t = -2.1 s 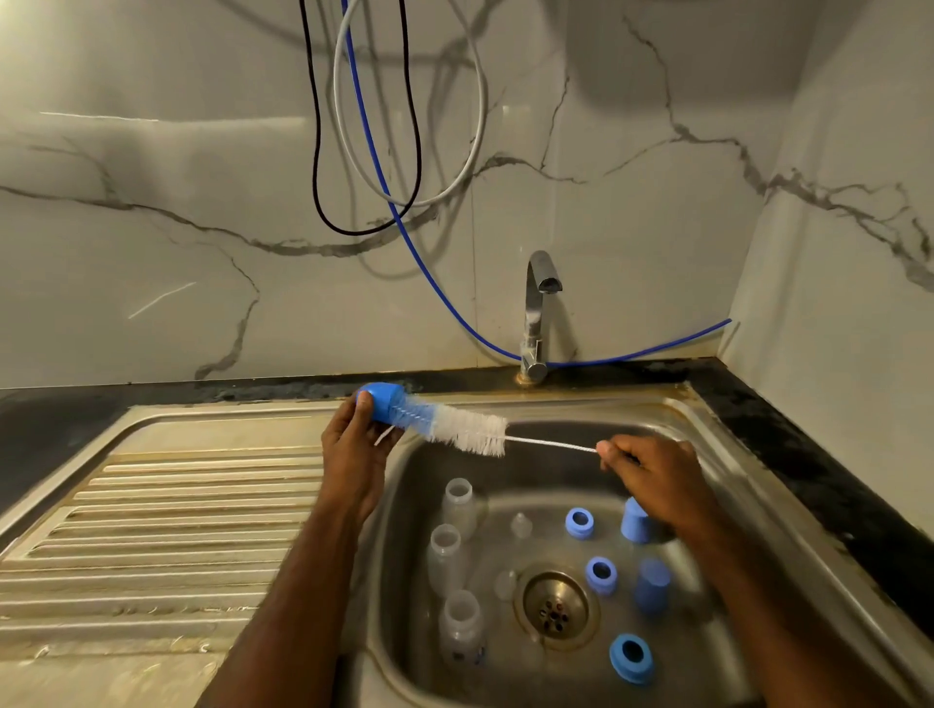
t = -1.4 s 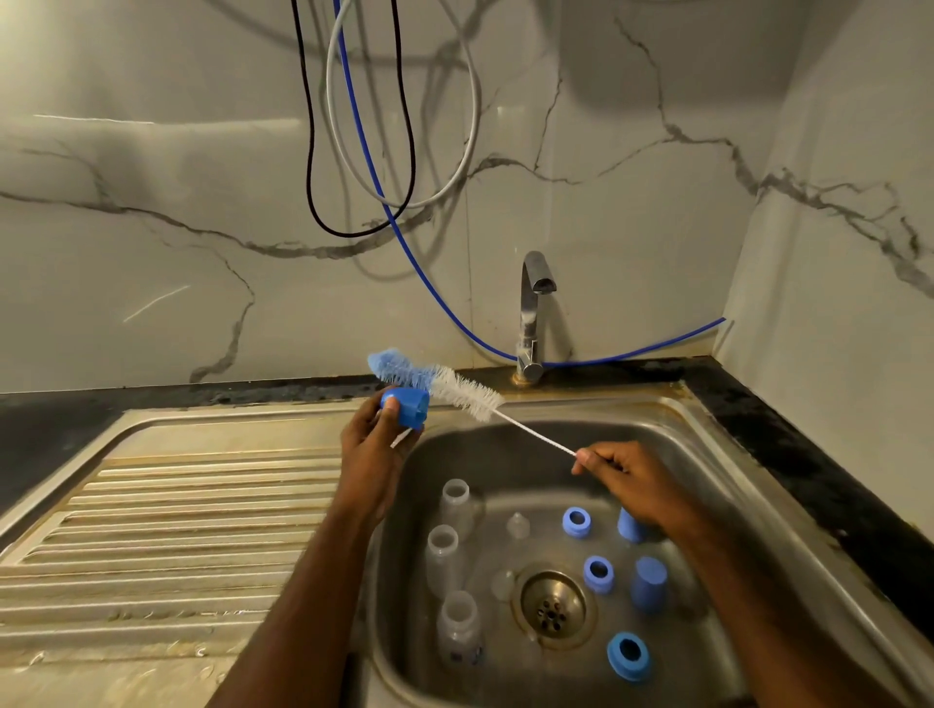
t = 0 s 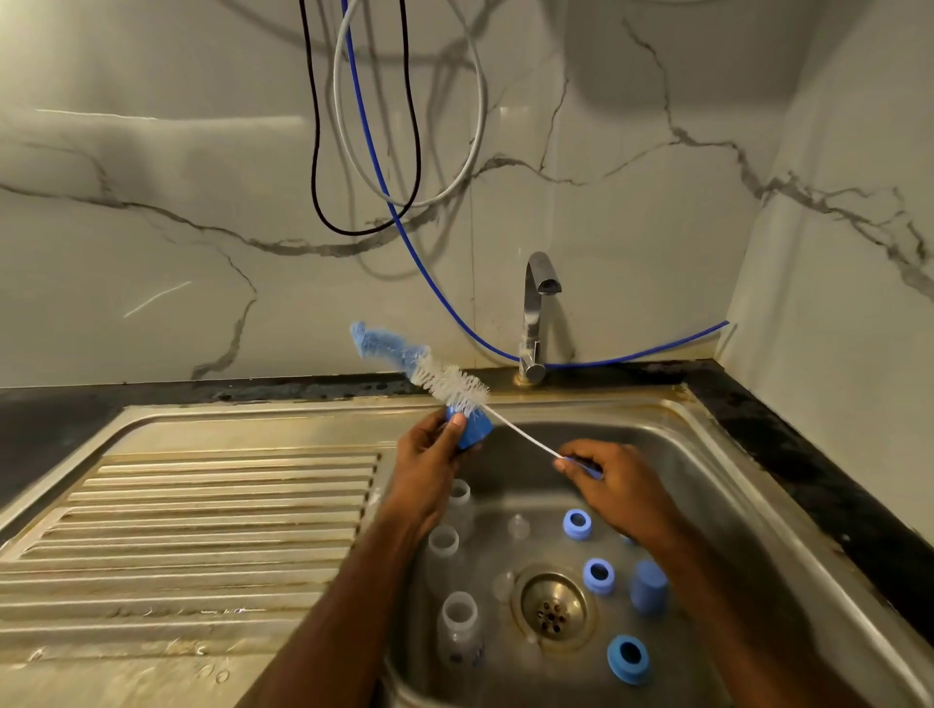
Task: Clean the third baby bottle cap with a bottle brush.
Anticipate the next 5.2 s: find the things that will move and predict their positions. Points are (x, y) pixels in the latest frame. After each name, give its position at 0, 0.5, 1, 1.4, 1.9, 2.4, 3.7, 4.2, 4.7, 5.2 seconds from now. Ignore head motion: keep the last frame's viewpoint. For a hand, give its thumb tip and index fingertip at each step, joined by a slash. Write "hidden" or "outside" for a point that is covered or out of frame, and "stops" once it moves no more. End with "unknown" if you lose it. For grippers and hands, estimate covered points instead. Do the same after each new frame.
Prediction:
blue and white bottle brush: (464, 391) (478, 406) (474, 402) (466, 405) (471, 407) (474, 367) (478, 411) (467, 394) (473, 395) (472, 412)
blue domed bottle cap: (471, 426) (445, 422) (439, 428) (437, 414) (437, 420) (472, 409) (440, 425) (451, 411) (458, 417) (445, 422)
left hand: (458, 421)/(465, 411) (428, 415)/(438, 408) (437, 414)/(441, 413) (431, 416)/(431, 408) (445, 417)/(449, 409) (456, 414)/(468, 413) (459, 434)/(431, 395) (446, 413)/(447, 400) (446, 414)/(457, 414) (453, 420)/(453, 409)
right hand: (558, 462)/(558, 465) (572, 466)/(573, 472) (575, 466)/(565, 474) (566, 469)/(557, 470) (568, 477)/(560, 487) (553, 462)/(545, 471) (582, 477)/(576, 488) (563, 473)/(556, 484) (569, 473)/(564, 485) (570, 472)/(569, 489)

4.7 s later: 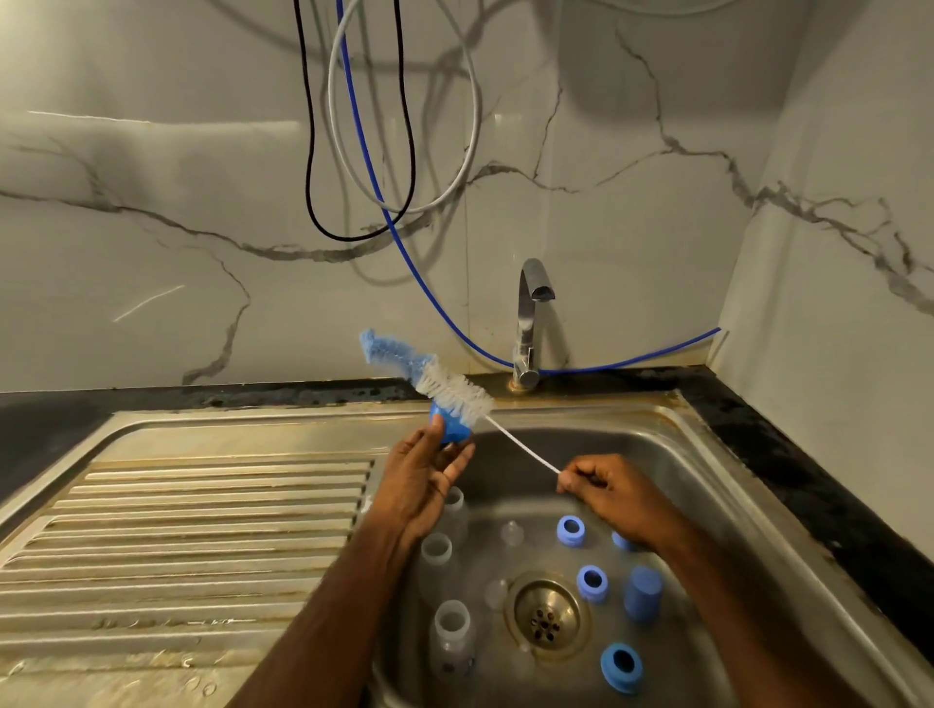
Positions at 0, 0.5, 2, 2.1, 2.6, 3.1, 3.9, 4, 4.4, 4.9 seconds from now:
blue and white bottle brush: (467, 401) (466, 418) (461, 392) (469, 404) (461, 420) (479, 385) (562, 440) (565, 440) stops
blue domed bottle cap: (451, 423) (438, 428) (467, 431) (459, 438) (444, 441) (455, 418) (646, 573) (667, 601) (691, 656) (676, 664)
left hand: (439, 420)/(450, 420) (446, 426)/(446, 416) (482, 444)/(470, 425) (475, 448)/(456, 418) (465, 446)/(451, 416) (445, 425)/(455, 412) (641, 601)/(645, 554) (653, 626)/(661, 576) (668, 660)/(697, 623) (654, 632)/(666, 592)
right hand: (563, 480)/(558, 492) (564, 479)/(562, 496) (543, 483)/(540, 503) (563, 483)/(563, 503) (561, 486)/(561, 506) (566, 471)/(566, 498) (662, 501)/(663, 494) stops

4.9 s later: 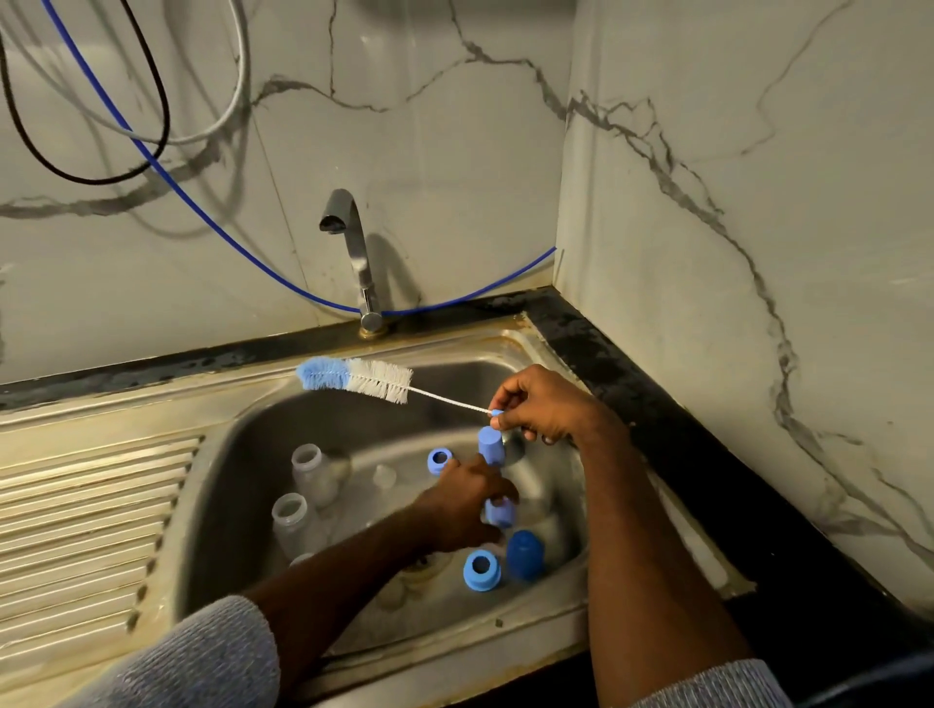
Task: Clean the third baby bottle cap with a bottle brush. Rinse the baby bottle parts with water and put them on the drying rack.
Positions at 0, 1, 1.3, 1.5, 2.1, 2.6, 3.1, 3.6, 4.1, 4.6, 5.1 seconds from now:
blue and white bottle brush: (391, 382) (374, 375) (379, 367) (371, 346) (300, 350) (297, 338) (292, 337) stops
clear baby bottle: (315, 474) (315, 474) (315, 474) (315, 474) (315, 474) (315, 474) (315, 474) (317, 470) (360, 407) (375, 414) (367, 417)
left hand: (502, 533)/(514, 497) (348, 456)/(344, 448) (349, 445)/(344, 439) (336, 431)/(332, 427) (311, 391)/(309, 387) (313, 393)/(307, 391) (310, 400)/(310, 402) (283, 411)/(282, 413) (296, 366)/(301, 366) (372, 293)/(370, 287) (363, 295)/(364, 299)
right hand: (497, 423)/(496, 415) (480, 431)/(475, 424) (480, 409)/(477, 405) (471, 371)/(472, 366) (387, 328)/(391, 322) (383, 331)/(393, 318) (401, 341)/(398, 332) (321, 484)/(306, 438) (340, 404)/(349, 380) (353, 394)/(363, 375) (346, 396)/(354, 377)

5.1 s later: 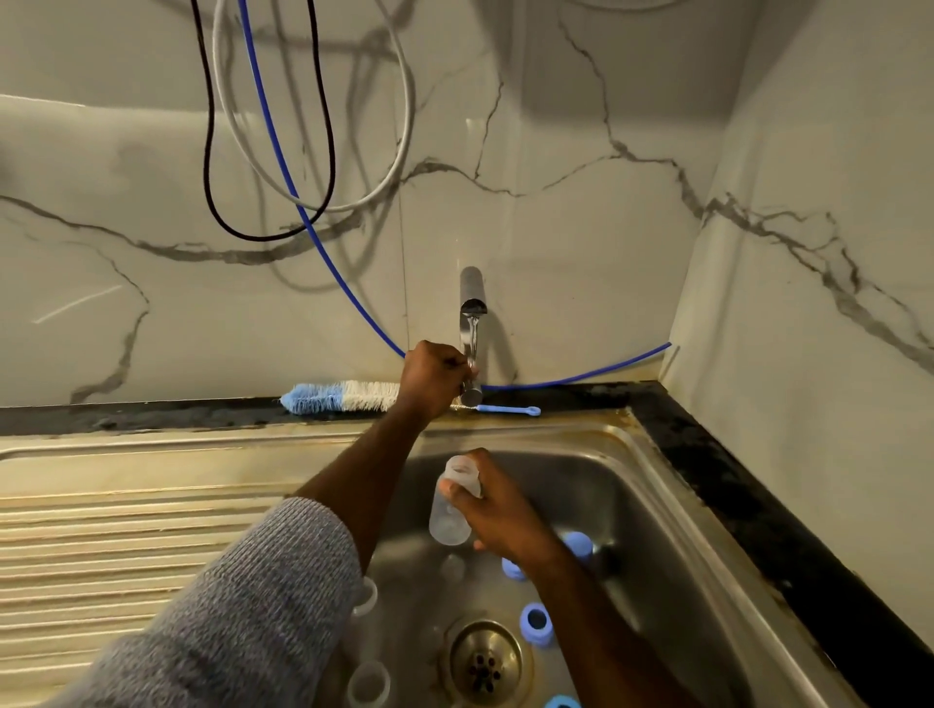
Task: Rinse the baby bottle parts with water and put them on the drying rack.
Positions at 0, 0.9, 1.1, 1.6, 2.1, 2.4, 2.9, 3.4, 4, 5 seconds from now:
clear baby bottle: (454, 502) (470, 486) (482, 478) (477, 483) (457, 482) (470, 476) (481, 483) (475, 504) (469, 520) (474, 530)
left hand: (468, 369)/(468, 373) (452, 522)/(449, 482) (462, 511)/(456, 469) (462, 489)/(461, 478) (427, 476)/(464, 500) (459, 497)/(449, 463) (465, 489)/(459, 450) (416, 487)/(406, 518) (428, 496)/(420, 518) (429, 501)/(422, 520)
right hand: (441, 479)/(450, 457) (474, 464)/(474, 462) (492, 455)/(488, 466) (465, 467)/(482, 460) (467, 445)/(458, 462) (493, 453)/(484, 469) (488, 500)/(454, 523) (454, 507)/(462, 472) (445, 503)/(457, 470) (448, 507)/(466, 482)

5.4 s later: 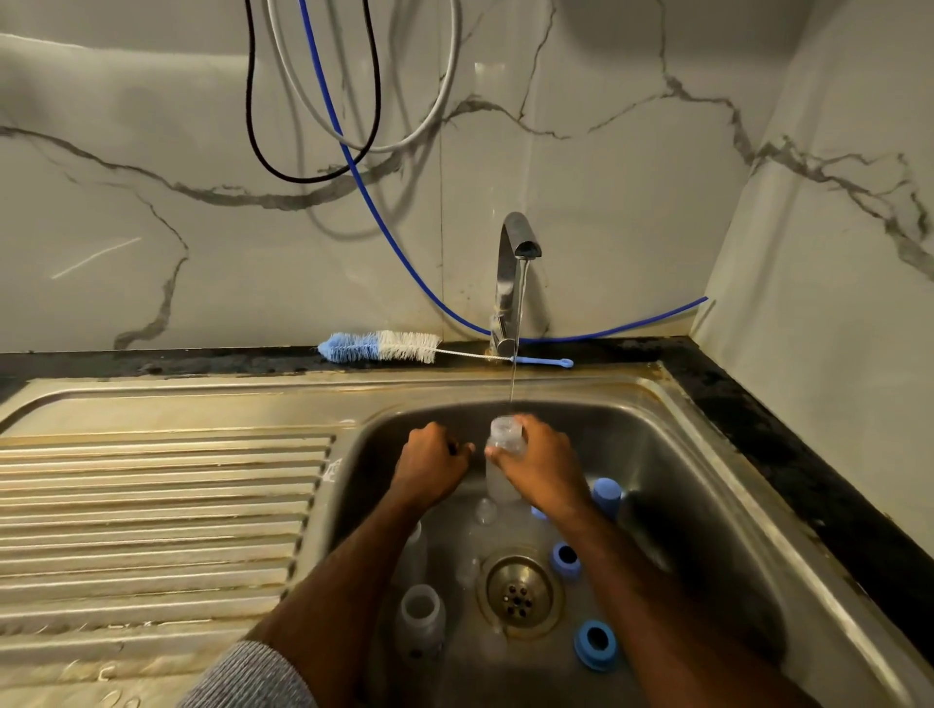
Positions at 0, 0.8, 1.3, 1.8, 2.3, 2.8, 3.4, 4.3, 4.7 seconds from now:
clear baby bottle: (505, 458) (503, 455) (516, 452) (528, 503) (515, 521) (427, 476) (423, 489) (430, 507) hidden
clear bottle nipple: (486, 511) (486, 511) (486, 511) (486, 511) (486, 511) hidden hidden (498, 476) (502, 439)
left hand: (470, 447)/(463, 462) (480, 433)/(487, 427) (491, 442)/(495, 437) (464, 447)/(470, 452) (452, 444)/(455, 454) (403, 413)/(409, 413) (412, 416)/(416, 417) (467, 440)/(475, 436) (503, 445)/(504, 418)
right hand: (488, 447)/(503, 421) (483, 444)/(500, 412) (508, 472)/(518, 420) (547, 521)/(506, 489) (527, 547)/(502, 497) (433, 501)/(432, 434) (434, 509)/(423, 446) (501, 472)/(493, 473) (510, 437)/(500, 432)

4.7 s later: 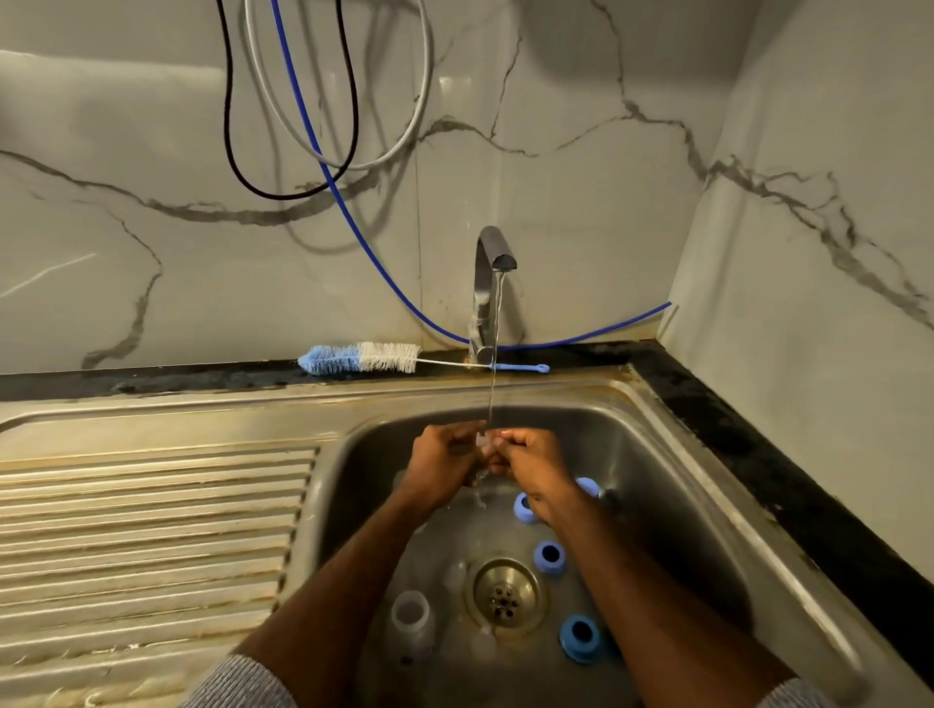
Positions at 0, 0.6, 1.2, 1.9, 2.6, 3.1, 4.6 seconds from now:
left hand: (486, 449)/(486, 424) (477, 436)/(485, 437) (479, 433)/(494, 444) (464, 430)/(482, 428) (479, 431)/(485, 426) (468, 437)/(480, 437) (470, 437)/(482, 435)
right hand: (492, 442)/(482, 437) (486, 421)/(478, 421) (480, 420)/(472, 413) (479, 423)/(472, 409) (489, 431)/(482, 430) (478, 435)/(475, 422) (478, 432)/(478, 422)

